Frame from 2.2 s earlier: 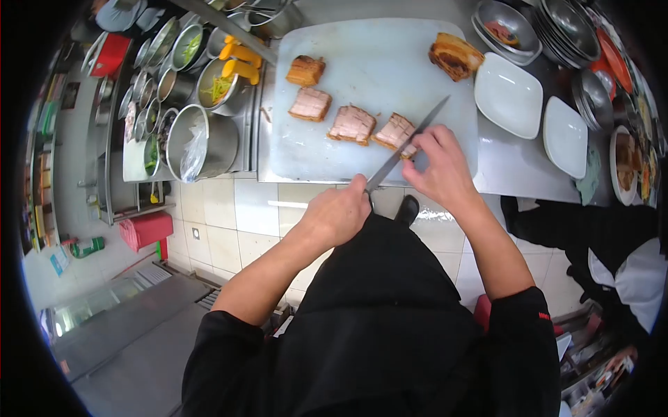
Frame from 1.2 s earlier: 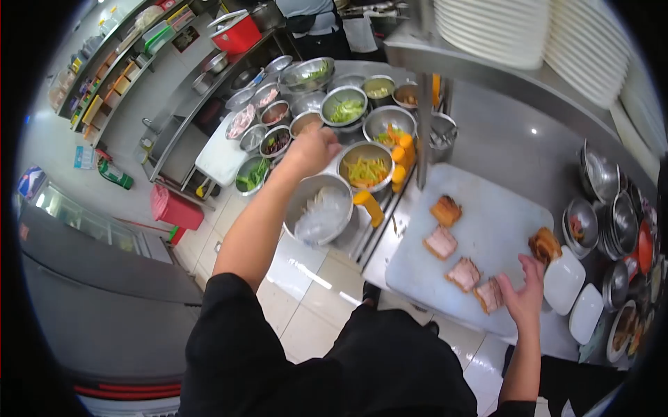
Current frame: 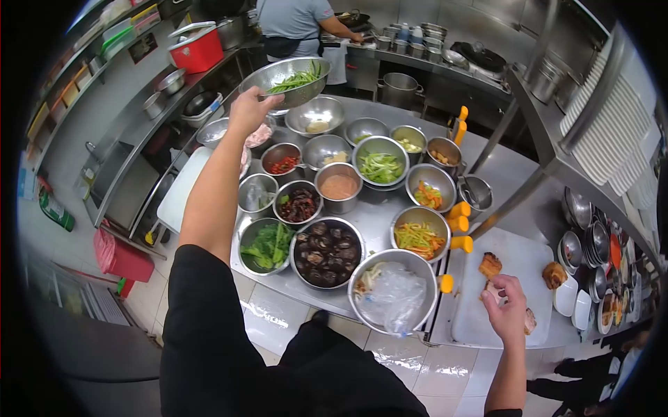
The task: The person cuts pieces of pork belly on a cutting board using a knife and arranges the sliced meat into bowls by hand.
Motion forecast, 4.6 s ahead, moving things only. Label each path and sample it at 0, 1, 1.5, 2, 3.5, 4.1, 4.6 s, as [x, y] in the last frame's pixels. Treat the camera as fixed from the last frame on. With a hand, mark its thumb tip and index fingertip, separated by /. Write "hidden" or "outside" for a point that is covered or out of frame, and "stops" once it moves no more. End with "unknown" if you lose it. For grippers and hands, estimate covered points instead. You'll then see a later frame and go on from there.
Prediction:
steel colander: [286, 83] [154, 153] [146, 151] [147, 171] [291, 88] hidden hidden
green beans: [296, 80] [154, 149] [144, 148] [140, 177] [176, 186] [387, 324] [554, 339]
steel mixing bowl: [260, 91] [249, 92] [208, 102] [175, 187] [183, 196] [390, 321] [549, 336]
left hand: [281, 99]/[263, 99] [142, 182]/[137, 174] [134, 180]/[128, 173] [142, 198]/[135, 187] [273, 104]/[270, 99] [334, 138]/[356, 124] [463, 258]/[459, 228]
right hand: [484, 295]/[493, 280] [245, 108]/[249, 101] [210, 120]/[210, 119] [176, 217]/[180, 183] [195, 206]/[201, 210] [415, 362]/[411, 356] [551, 359]/[545, 356]

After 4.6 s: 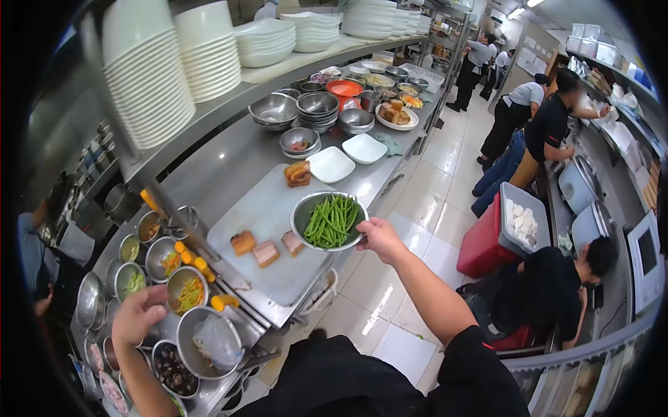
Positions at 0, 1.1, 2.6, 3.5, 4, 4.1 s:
green beans: [331, 220] [308, 125] [292, 132] stops
steel mixing bowl: [329, 221] [306, 126] [290, 133] stops
bunch of cut pork belly pieces: [266, 251] [266, 251] [262, 254] [274, 245] [291, 244] [289, 243]
left hand: [164, 312]/[162, 288] [309, 222]/[295, 227] [239, 242]/[230, 243] [261, 236]/[258, 241] [288, 236]/[279, 241] [284, 232]/[279, 238]
right hand: [359, 224]/[354, 228] [322, 126]/[321, 129] [248, 242]/[243, 230] [279, 246]/[265, 233] [306, 244]/[285, 232] [302, 243]/[281, 232]

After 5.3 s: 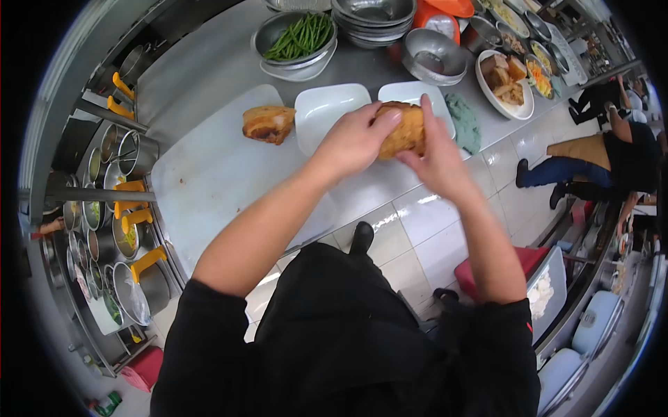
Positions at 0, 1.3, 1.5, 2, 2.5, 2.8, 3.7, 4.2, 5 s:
steel colander: hidden [69, 206] [74, 203] [61, 221] [129, 270] [215, 122] [249, 50] [213, 129] [177, 157]
pale yellow food pieces: hidden [77, 201] [81, 200] [60, 216] [128, 247] [231, 100] [460, 55] [546, 66] [541, 65]
small steel bowl: [435, 53] [435, 53] [435, 53] [435, 53] [435, 49] [443, 42] [452, 52] [543, 72] [564, 74]
bunch of cut pork belly pieces: [400, 129] [416, 106] stops
left hand: [391, 116]/[382, 113] [78, 215]/[75, 213] [79, 216]/[80, 216] [65, 248]/[62, 248] [121, 326]/[115, 317] [171, 217]/[144, 196] [232, 147]/[182, 103] [199, 195]/[174, 192] [175, 237]/[153, 247]
right hand: [399, 155]/[422, 99] [312, 110]/[333, 116] [339, 125]/[374, 111] [405, 87]/[421, 79] [432, 77]/[441, 70] [456, 79]/[466, 69] [472, 96]/[483, 82] [557, 85]/[562, 82] [570, 77]/[576, 74]

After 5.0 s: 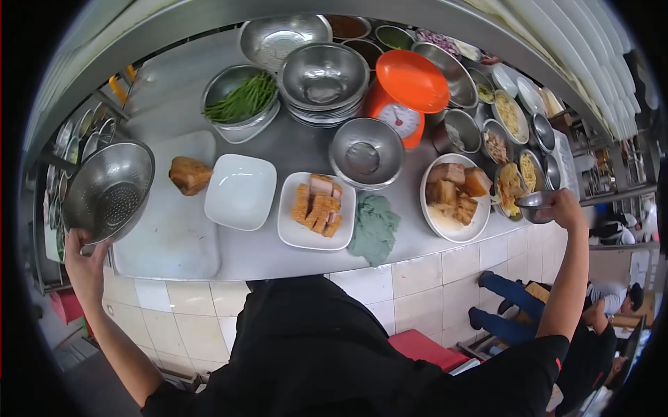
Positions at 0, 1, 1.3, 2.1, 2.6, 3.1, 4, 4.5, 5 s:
yellow-handled knife: [96, 233] [96, 233] [96, 233] [96, 233] [93, 230] [53, 244] [113, 245] [124, 229] [124, 248]
steel colander: [109, 193] [95, 228] [48, 253] [61, 138] stops
small steel bowl: [536, 205] [381, 148] [359, 152] stops
roast pork belly block: [190, 175] [190, 175] [190, 175] [190, 175] [176, 189] [144, 224] [139, 229] stops
left hand: [98, 243]/[84, 243] [97, 273]/[82, 274] [52, 275]/[48, 289] [41, 198]/[41, 178] [101, 233]/[103, 230] [43, 293]/[35, 262] [105, 260]/[105, 256] [115, 248]/[114, 245] [117, 265]/[117, 260]
right hand: [540, 213]/[549, 210] [397, 212]/[409, 162] [339, 197]/[358, 144] [166, 213]/[179, 199] [160, 203]/[173, 173] [136, 243]/[139, 211] [132, 239]/[134, 221] [131, 235]/[133, 219] [136, 235]/[137, 224]

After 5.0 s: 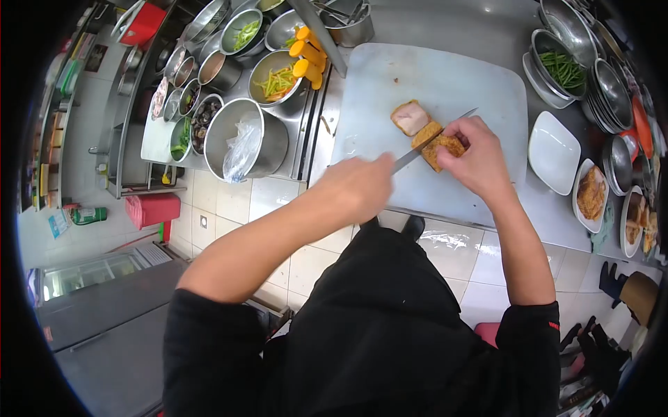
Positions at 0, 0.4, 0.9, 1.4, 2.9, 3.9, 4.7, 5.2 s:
yellow-handled knife: [405, 160] [421, 136] [418, 169] [432, 148] [378, 210] [372, 201] [385, 218] [368, 202]
roast pork belly block: [439, 146] [444, 150] [438, 144] [412, 114] stops
pork belly slice: hidden hidden hidden [451, 183] [446, 164] [503, 145] stops
left hand: [383, 181]/[374, 173] [391, 158]/[382, 152] [396, 194]/[385, 182] [404, 163]/[395, 159] [347, 251]/[338, 246] [346, 246]/[339, 239] [349, 253]/[342, 243] [342, 237]/[335, 232]
right hand: [444, 150]/[451, 135] [452, 158]/[458, 140] [450, 162]/[459, 147] [454, 199]/[464, 168] [437, 180]/[458, 135] [428, 196]/[440, 168] [433, 199]/[445, 176] [423, 193]/[445, 150]

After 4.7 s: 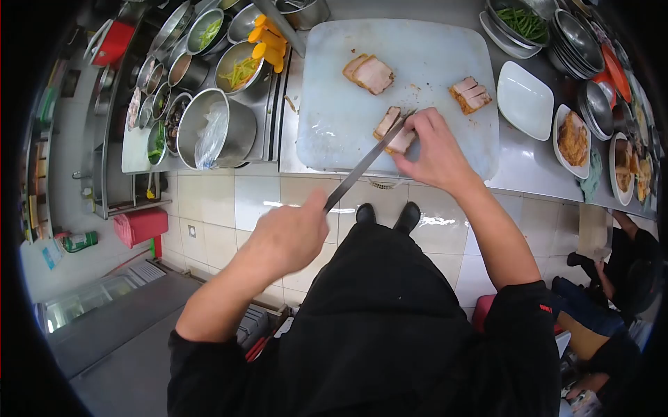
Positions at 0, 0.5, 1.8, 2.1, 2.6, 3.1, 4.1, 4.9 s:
yellow-handled knife: [353, 177] [336, 167] [334, 155] [348, 168] [379, 148] [337, 172] [300, 153] [330, 157]
roast pork belly block: [369, 74] [369, 74] [369, 74] [369, 74] [369, 74] [369, 74] [349, 111] [351, 113]
pork belly slice: [396, 130] [395, 128] [476, 87] stops
pork belly slice: hidden hidden [388, 123] [384, 127] [388, 122] [386, 124] [431, 120] [431, 120]
left hand: [319, 217]/[312, 208] [313, 205]/[306, 201] [313, 202]/[306, 197] [324, 211]/[318, 204] [359, 184]/[352, 175] [317, 214]/[310, 209] [286, 194]/[279, 194] [309, 192]/[302, 186]
right hand: [402, 155]/[410, 129] [392, 152]/[407, 106] [391, 142]/[394, 113] [388, 141]/[392, 116] [395, 144]/[401, 120] [386, 149]/[391, 103] [360, 128]/[359, 106] [366, 130]/[368, 113]

